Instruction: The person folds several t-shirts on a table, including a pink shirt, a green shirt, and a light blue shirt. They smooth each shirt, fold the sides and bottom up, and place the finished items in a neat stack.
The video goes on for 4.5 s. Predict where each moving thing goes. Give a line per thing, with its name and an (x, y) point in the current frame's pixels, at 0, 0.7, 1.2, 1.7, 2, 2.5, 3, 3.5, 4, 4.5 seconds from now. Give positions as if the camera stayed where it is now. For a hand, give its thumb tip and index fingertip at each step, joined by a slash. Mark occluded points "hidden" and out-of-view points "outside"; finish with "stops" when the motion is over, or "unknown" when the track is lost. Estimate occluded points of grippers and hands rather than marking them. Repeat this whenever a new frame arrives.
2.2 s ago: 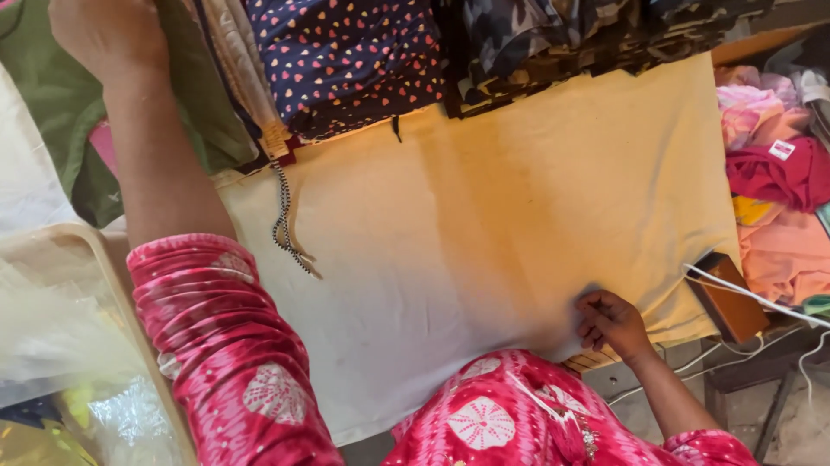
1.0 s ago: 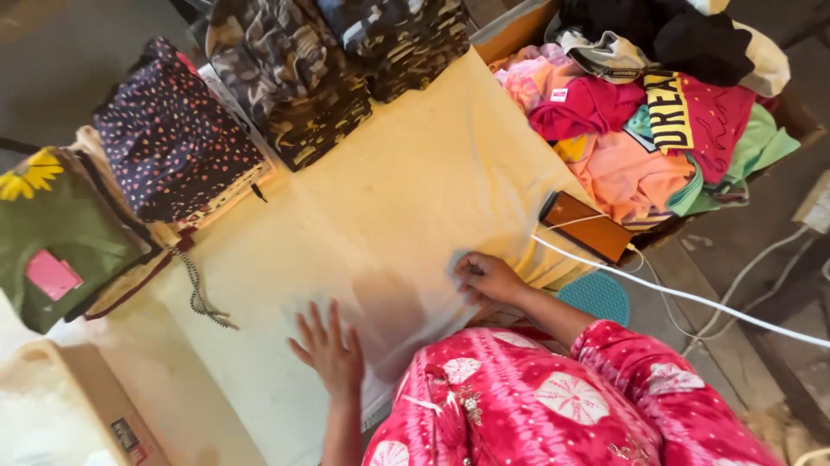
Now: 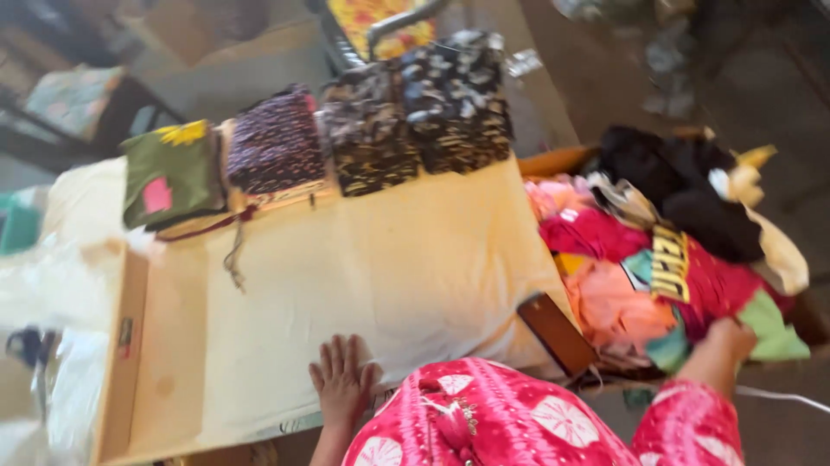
pink t-shirt with yellow DREAM print: (700, 278) (772, 276) (624, 154) (290, 304) (317, 291) (301, 291) (296, 305) (329, 294) (331, 294) (308, 300)
left hand: (370, 366)/(349, 338) (377, 361)/(354, 334) (361, 359)/(338, 333) (327, 365)/(297, 344) (256, 374)/(241, 353) (155, 357)/(150, 345) (134, 319)/(128, 316) (201, 358)/(172, 356) (197, 362)/(172, 355) (242, 316)/(252, 310)
right hand: (730, 317)/(735, 314) (746, 196)/(751, 185) (473, 185)/(472, 168) (285, 349)/(263, 325) (387, 302)/(377, 277) (426, 273)/(418, 261) (427, 227)/(429, 225) (434, 259)/(453, 260) (440, 260)/(455, 260) (381, 262)/(391, 242)

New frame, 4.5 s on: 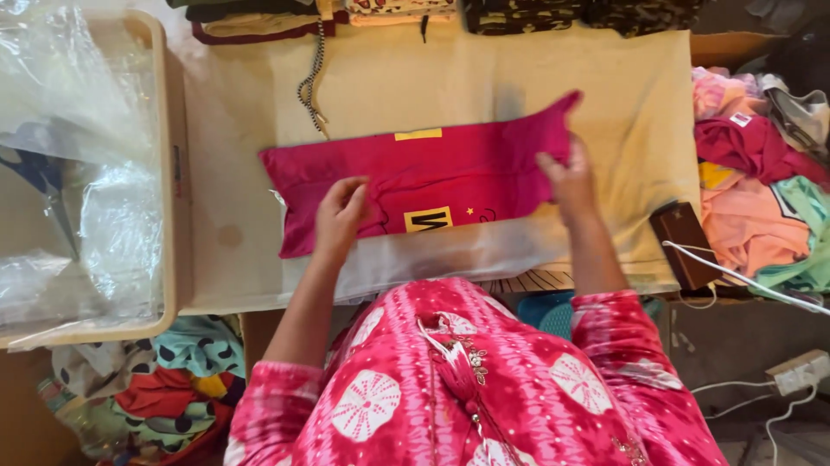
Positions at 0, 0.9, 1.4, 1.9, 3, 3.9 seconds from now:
pink t-shirt with yellow DREAM print: (421, 179) (388, 187) (385, 187) (393, 187) (386, 185) (386, 189)
left hand: (363, 188)/(367, 180) (416, 200)/(408, 160) (406, 212)/(405, 175) (436, 219)/(418, 178) (350, 179)/(376, 168) (374, 237)/(367, 190)
right hand: (537, 156)/(550, 132) (462, 197)/(474, 158) (463, 199)/(473, 160) (494, 177)/(511, 157) (422, 196)/(414, 162) (427, 208)/(433, 199)

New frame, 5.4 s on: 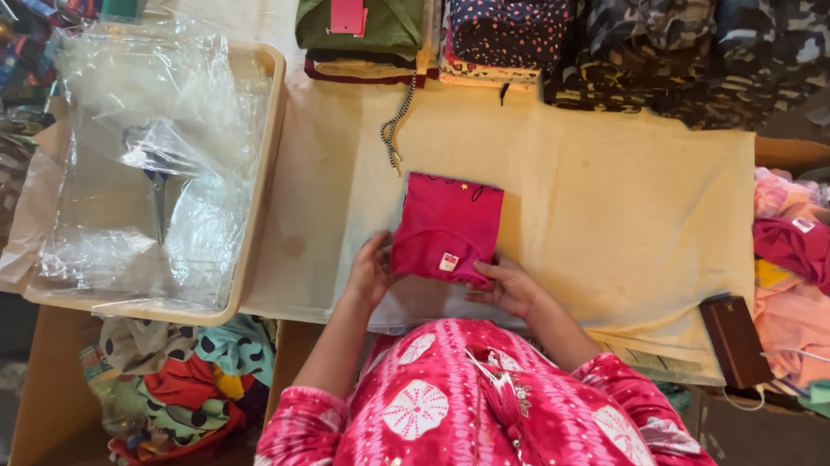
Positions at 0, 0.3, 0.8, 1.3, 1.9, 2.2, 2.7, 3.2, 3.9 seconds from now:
pink t-shirt with yellow DREAM print: (449, 229) (433, 226) (378, 207) outside outside outside outside outside outside
left hand: (382, 240)/(390, 233) (389, 254)/(413, 254) (387, 216)/(371, 198) outside outside outside (373, 21)/outside (424, 116)/(383, 80) (463, 271)/(452, 244)
right hand: (477, 263)/(474, 254) (456, 280)/(450, 261) (502, 302)/(496, 281) (495, 306)/(495, 288) (490, 301)/(491, 286) (490, 301)/(492, 285) (491, 299)/(492, 282) (494, 294)/(500, 277) (774, 241)/(801, 232)

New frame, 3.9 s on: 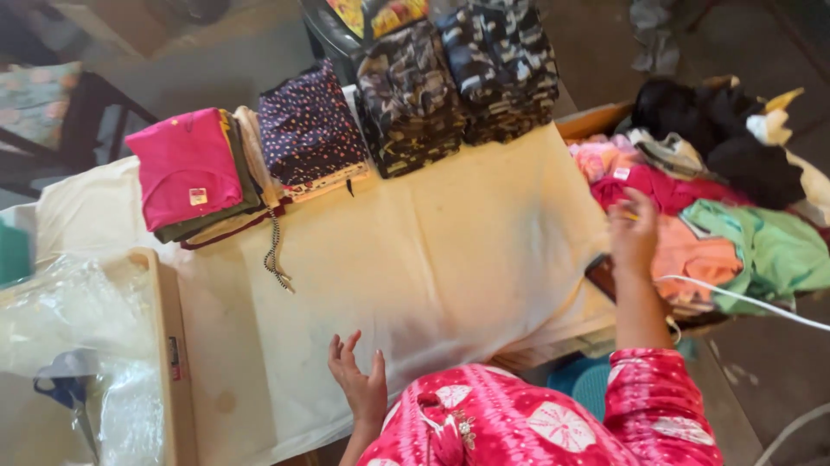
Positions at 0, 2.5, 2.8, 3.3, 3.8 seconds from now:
mint green printed t-shirt: (765, 255) hidden (596, 277) (527, 239) (519, 201)
left hand: (378, 354)/(357, 334) (457, 331)/(451, 319) (528, 284)/(501, 248) (452, 270)/(410, 237) (390, 301)/(397, 297)

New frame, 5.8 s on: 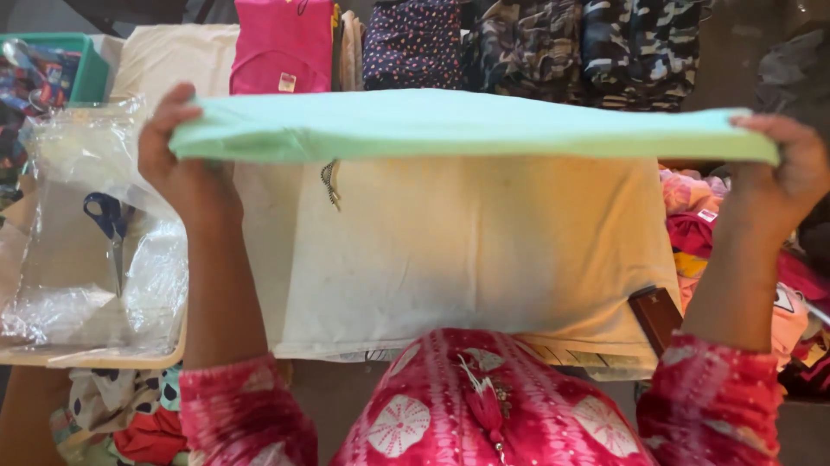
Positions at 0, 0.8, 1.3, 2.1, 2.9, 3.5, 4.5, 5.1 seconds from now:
mint green printed t-shirt: (460, 127) (428, 245) (433, 217) (433, 227) (436, 253) (431, 254) (444, 244) (434, 237)
left hand: (202, 128)/(191, 115) (307, 345)/(316, 334) (297, 261)/(272, 252) (305, 292)/(303, 286) (307, 329)/(297, 326) (277, 337)/(267, 337) (296, 301)/(287, 289) (317, 271)/(308, 239)
right hand: (742, 137)/(753, 128) (607, 327)/(595, 314) (600, 238)/(609, 228) (581, 257)/(578, 254) (581, 278)/(599, 271) (535, 277)/(545, 244) (369, 253)/(369, 239) (383, 253)/(378, 244)

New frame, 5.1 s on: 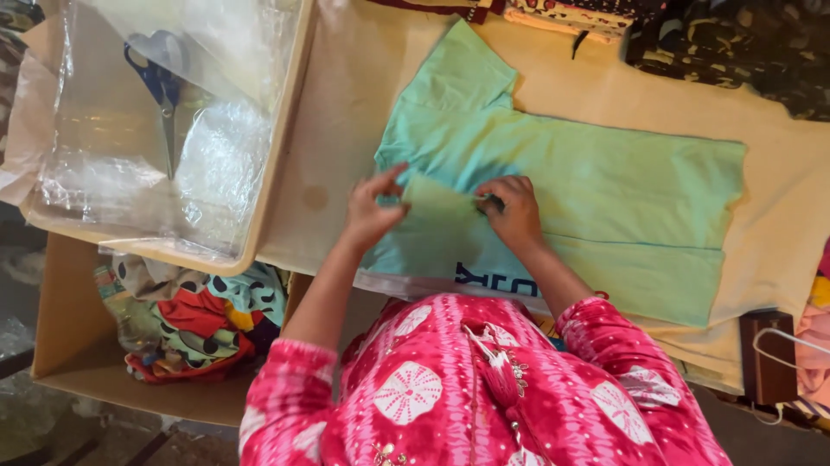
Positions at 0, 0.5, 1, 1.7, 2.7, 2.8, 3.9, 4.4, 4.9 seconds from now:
mint green printed t-shirt: (558, 207) (558, 205) (558, 204) (538, 201) (551, 254) (553, 256) (561, 268) (560, 266) (563, 261)
left hand: (406, 207)/(404, 166) (390, 237)/(399, 235) (421, 226)/(406, 181) (449, 79)/(447, 67) (392, 260)/(399, 263) (393, 269)/(403, 270) (417, 203)/(409, 173) (401, 290)/(417, 269) (417, 250)/(402, 223)
right hand: (484, 203)/(483, 192) (499, 225)/(483, 213) (501, 240)/(487, 226) (702, 170)/(706, 150) (734, 306)/(727, 296) (743, 282)/(744, 277) (598, 276)/(607, 253) (486, 295)/(476, 287) (488, 247)/(492, 222)

